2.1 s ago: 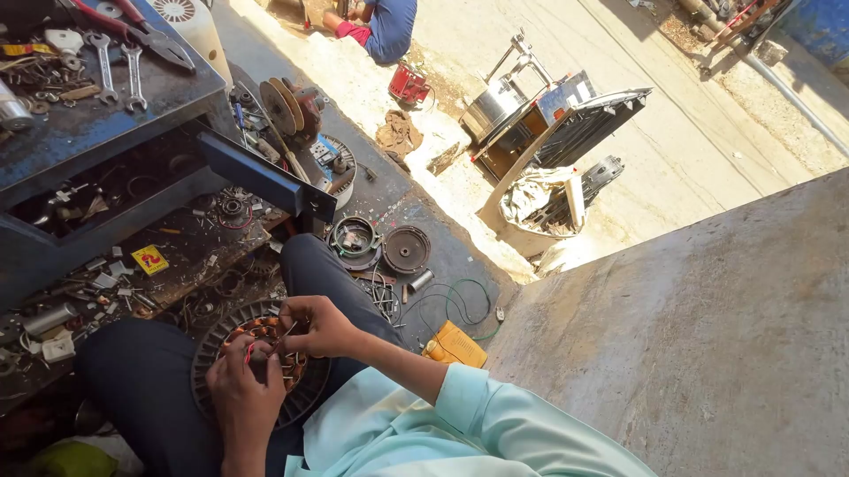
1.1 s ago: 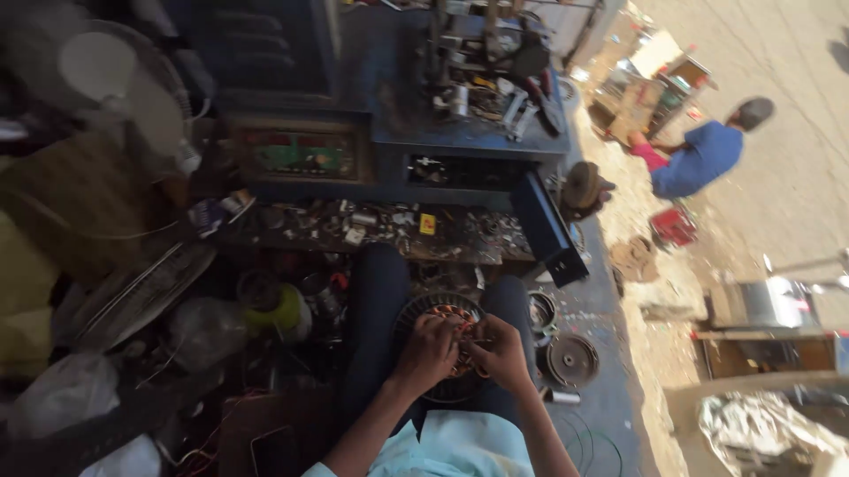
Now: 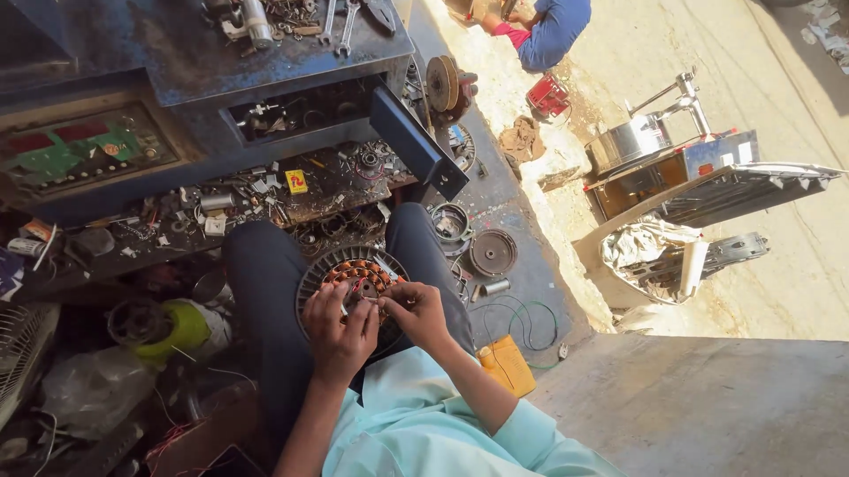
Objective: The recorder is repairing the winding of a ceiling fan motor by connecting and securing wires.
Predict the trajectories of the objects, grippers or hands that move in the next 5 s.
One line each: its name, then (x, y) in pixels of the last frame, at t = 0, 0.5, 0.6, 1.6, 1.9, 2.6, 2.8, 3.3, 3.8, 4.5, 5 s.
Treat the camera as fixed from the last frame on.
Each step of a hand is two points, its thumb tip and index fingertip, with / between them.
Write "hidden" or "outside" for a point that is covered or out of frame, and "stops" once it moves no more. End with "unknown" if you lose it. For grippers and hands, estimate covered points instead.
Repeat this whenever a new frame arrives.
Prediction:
ceiling fan stator with copper coils: (356, 294) (353, 294) (350, 294) (350, 302) (346, 301) (349, 301) (348, 300) (348, 300) (341, 310) (349, 295) (349, 295)
left hand: (372, 306)/(360, 299) (356, 302)/(351, 301) (357, 302)/(346, 293) (364, 306)/(357, 282) (363, 307)/(354, 280) (366, 305)/(351, 282) (327, 301)/(314, 285) (323, 320)/(332, 315) (329, 320)/(328, 312) (347, 329)/(355, 321) (370, 338)/(358, 323)
right hand: (381, 301)/(383, 299) (371, 305)/(370, 295) (374, 305)/(370, 295) (373, 307)/(372, 290) (384, 303)/(383, 300) (398, 300)/(402, 295) (388, 311)/(392, 306) (394, 307)/(397, 304) (392, 316)/(394, 306) (359, 342)/(358, 333) (386, 338)/(385, 328)

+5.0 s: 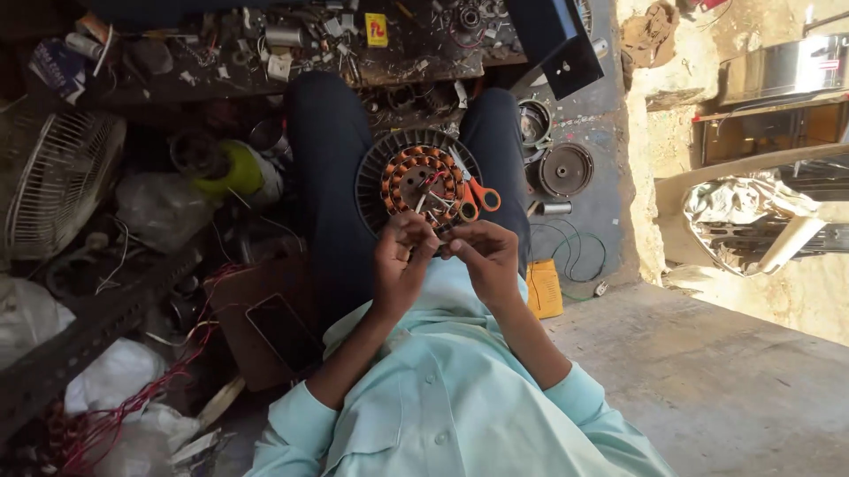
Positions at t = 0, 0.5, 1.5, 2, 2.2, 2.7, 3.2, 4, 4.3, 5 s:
thin lead wire with white sleeve: (439, 203) (440, 201) (449, 197) (451, 195) (449, 195) (445, 191) (447, 186) (449, 190) (450, 185) (455, 209)
left hand: (436, 240)/(426, 221) (444, 203)/(433, 155) (449, 189)/(446, 147) (450, 190)/(445, 148) (449, 191)/(446, 148) (444, 190)/(442, 141) (440, 189)/(443, 148) (439, 190)/(446, 156) (437, 188)/(444, 158) (444, 203)/(451, 194)
right hand: (452, 244)/(452, 233) (480, 198)/(479, 190) (469, 195)/(467, 188) (471, 194)/(464, 186) (467, 194)/(460, 189) (460, 191)/(457, 187) (456, 188)/(455, 184) (449, 189)/(468, 182) (457, 193)/(461, 176) (460, 211)/(468, 202)

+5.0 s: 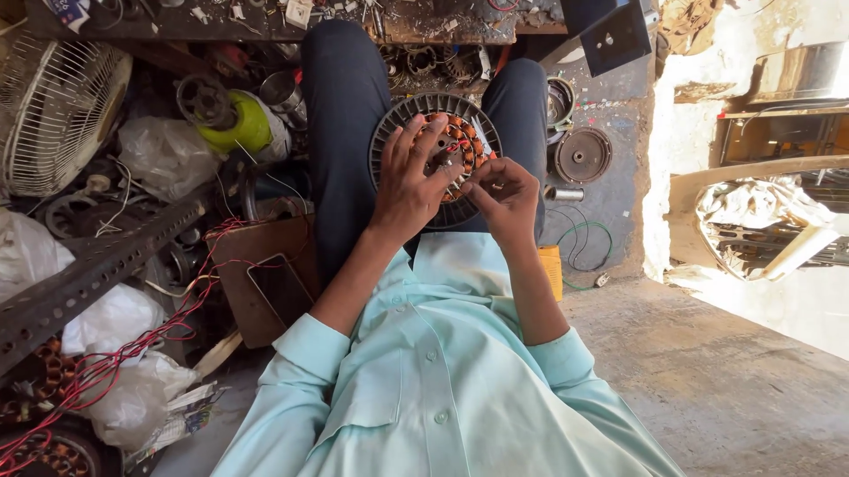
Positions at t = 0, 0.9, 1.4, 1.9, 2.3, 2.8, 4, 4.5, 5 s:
thin lead wire with white sleeve: (462, 183) (461, 160) (456, 166) (447, 173) (442, 173) (459, 175) (469, 175) stops
left hand: (450, 176)/(458, 167) (468, 199)/(460, 183) (470, 192)/(460, 186) (430, 174)/(422, 170) (441, 162)/(436, 156) (461, 178)/(450, 160) (458, 178)/(462, 168) (461, 180)/(461, 168) (463, 178)/(468, 169)
right hand: (466, 186)/(476, 177) (485, 174)/(484, 171) (481, 170)/(479, 167) (467, 195)/(459, 189) (445, 194)/(441, 189) (478, 173)/(474, 162) (474, 175)/(471, 171) (474, 180)/(470, 176) (481, 172)/(476, 169)

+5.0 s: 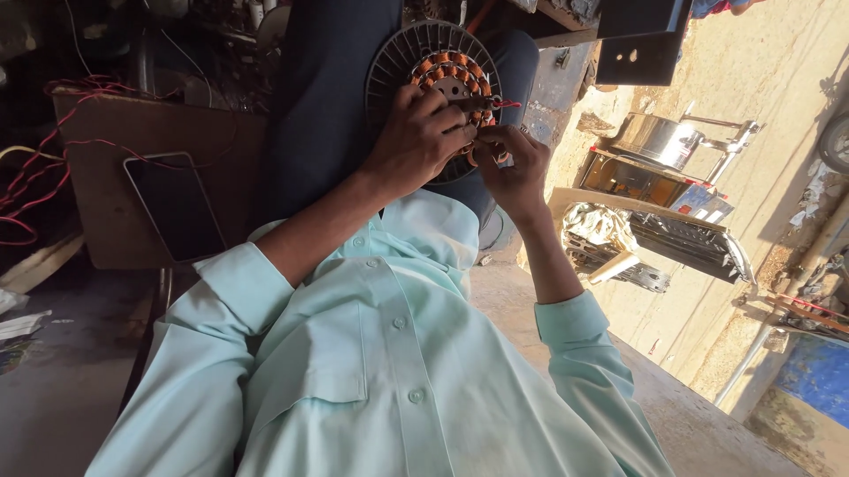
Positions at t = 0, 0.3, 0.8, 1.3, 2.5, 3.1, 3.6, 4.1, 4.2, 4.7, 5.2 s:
right hand: (482, 141)/(480, 136) (483, 135)/(482, 133) (493, 127)/(492, 111) (478, 140)/(478, 127) (482, 145)/(475, 139) (478, 133)/(469, 124) (476, 142)/(473, 133) (478, 141)/(478, 144) (482, 141)/(479, 146) (478, 146)/(480, 140) (487, 135)/(488, 135)

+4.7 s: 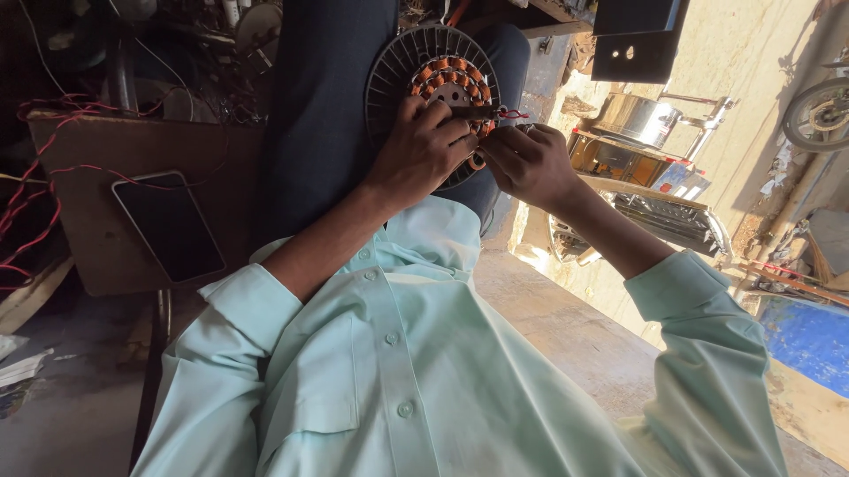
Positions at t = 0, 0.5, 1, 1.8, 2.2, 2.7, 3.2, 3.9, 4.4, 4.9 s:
thin lead wire with white sleeve: (480, 140) (483, 146) (476, 149) (483, 142) (477, 158) (475, 163) (476, 151) (468, 166) (469, 148) (469, 144)
right hand: (482, 152)/(484, 145) (491, 140)/(491, 140) (496, 145)/(487, 152) (478, 155)/(488, 145) (477, 167)/(479, 157) (473, 166)/(485, 149) (473, 167)/(476, 155) (471, 174)/(466, 175) (473, 158)/(475, 163) (466, 160)/(468, 147)

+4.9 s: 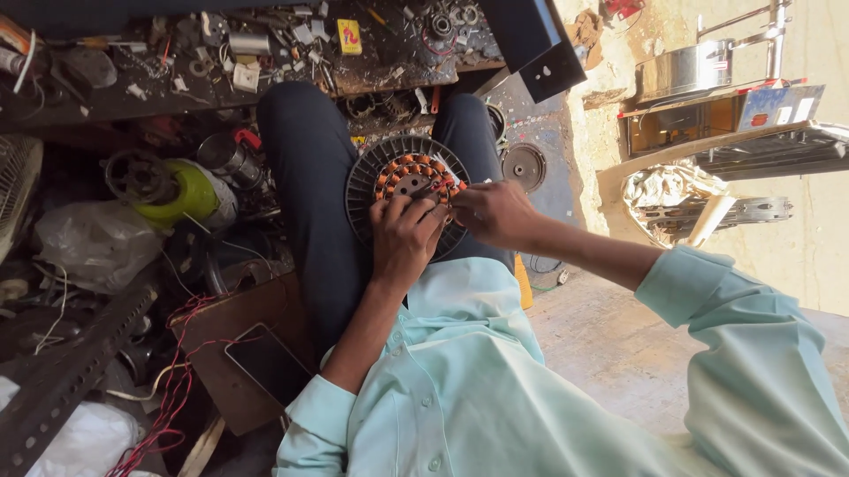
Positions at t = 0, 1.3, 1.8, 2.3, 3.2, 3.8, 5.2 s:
ceiling fan stator with copper coils: (413, 191) (420, 188) (432, 190) stops
left hand: (442, 218)/(442, 206) (449, 215)/(446, 203) (446, 215)/(448, 205) (440, 214)/(442, 201) (440, 216)/(445, 211) (442, 214)/(447, 209) (429, 205)/(437, 203)
right hand: (455, 215)/(452, 205) (456, 218)/(462, 207) (474, 202)/(469, 198) (456, 214)/(456, 208) (463, 222)/(459, 213) (459, 224)/(461, 210) (442, 217)/(450, 207)

